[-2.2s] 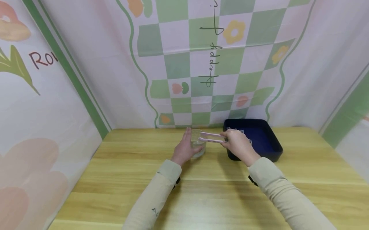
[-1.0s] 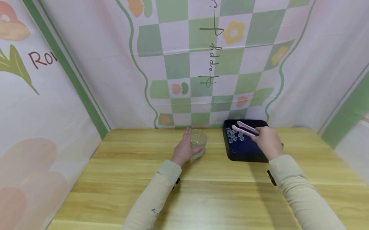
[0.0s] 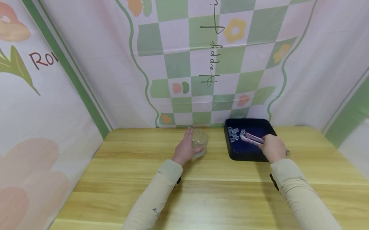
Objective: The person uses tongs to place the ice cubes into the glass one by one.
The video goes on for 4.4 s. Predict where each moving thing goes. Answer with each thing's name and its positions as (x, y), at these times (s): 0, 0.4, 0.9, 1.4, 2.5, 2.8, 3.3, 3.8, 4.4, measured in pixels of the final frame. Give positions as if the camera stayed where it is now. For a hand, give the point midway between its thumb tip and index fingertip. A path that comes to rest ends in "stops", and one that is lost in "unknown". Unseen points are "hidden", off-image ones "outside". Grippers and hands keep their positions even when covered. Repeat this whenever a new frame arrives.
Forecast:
pink tongs: (256, 140) (256, 141) (256, 141) (256, 141) (261, 137) (257, 134) (239, 130) (223, 135) (218, 140)
clear ice cube: (243, 138) (243, 138) (243, 138) (243, 138) (246, 132) (241, 129) (222, 124) (207, 132) (202, 138)
right hand: (268, 145) (268, 146) (268, 145) (269, 145) (273, 141) (269, 137) (251, 132) (236, 137) (230, 141)

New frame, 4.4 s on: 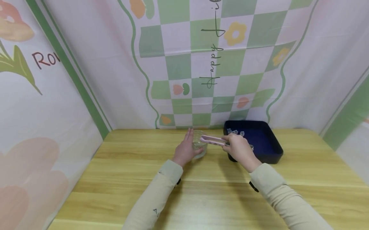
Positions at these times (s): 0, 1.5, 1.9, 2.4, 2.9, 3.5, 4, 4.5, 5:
pink tongs: (218, 141) (246, 129) (250, 132) (253, 136) (253, 140) (251, 139) (250, 140) (251, 141) (254, 139)
right hand: (230, 142) (258, 131) (262, 135) (264, 140) (265, 144) (263, 144) (262, 145) (262, 145) (264, 143)

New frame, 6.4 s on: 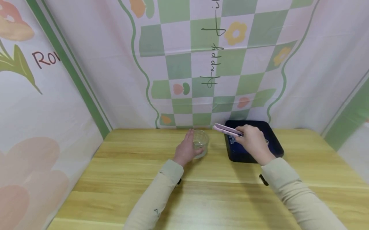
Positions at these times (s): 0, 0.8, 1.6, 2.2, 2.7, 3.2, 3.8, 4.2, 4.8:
pink tongs: (232, 132) (217, 140) (219, 138) (244, 128) (248, 142) (245, 143) (246, 144) (246, 144) (250, 141)
clear ice cube: (215, 127) (201, 138) hidden hidden hidden hidden hidden hidden hidden
right hand: (243, 134) (229, 142) (230, 139) (257, 131) (261, 145) (258, 147) (257, 147) (258, 146) (262, 145)

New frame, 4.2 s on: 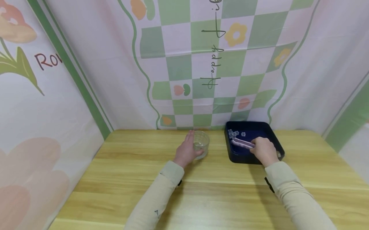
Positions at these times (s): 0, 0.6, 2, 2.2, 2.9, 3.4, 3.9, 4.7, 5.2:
pink tongs: (247, 144) (251, 142) (247, 132) (242, 131) (224, 135) (219, 140) (218, 141) (224, 135) (244, 128)
clear ice cube: (234, 142) (236, 139) (232, 129) (226, 127) (207, 132) (203, 137) (202, 140) hidden hidden
right hand: (258, 147) (263, 146) (260, 136) (255, 134) (236, 136) (231, 142) (230, 142) (236, 137) (255, 132)

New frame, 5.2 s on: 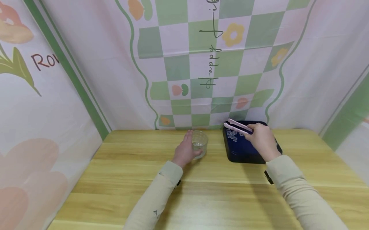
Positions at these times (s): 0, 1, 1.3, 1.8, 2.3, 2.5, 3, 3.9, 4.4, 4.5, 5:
pink tongs: (242, 128) (249, 141) (248, 142) (246, 142) (246, 142) (246, 142) (250, 141) (245, 132) (233, 132) (230, 133) (218, 138)
clear ice cube: (235, 139) (235, 139) (235, 139) (234, 140) (233, 140) (233, 140) (236, 137) (230, 128) (217, 128) (213, 128) (201, 136)
right hand: (253, 131) (260, 145) (260, 146) (258, 146) (258, 146) (258, 146) (261, 144) (257, 136) (245, 135) (242, 135) (229, 140)

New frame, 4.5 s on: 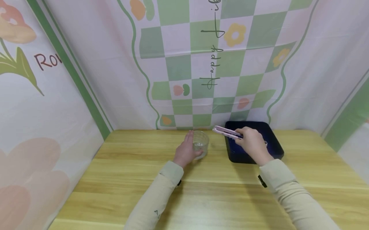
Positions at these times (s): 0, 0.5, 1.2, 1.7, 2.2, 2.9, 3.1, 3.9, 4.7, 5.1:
pink tongs: (231, 133) (219, 139) (217, 141) (218, 139) (234, 128) (252, 132) (253, 134) (254, 139) stops
clear ice cube: (214, 128) (202, 136) (201, 139) hidden hidden hidden hidden hidden hidden hidden
right hand: (243, 135) (230, 140) (229, 142) (230, 141) (245, 131) (264, 136) (265, 138) (265, 143) stops

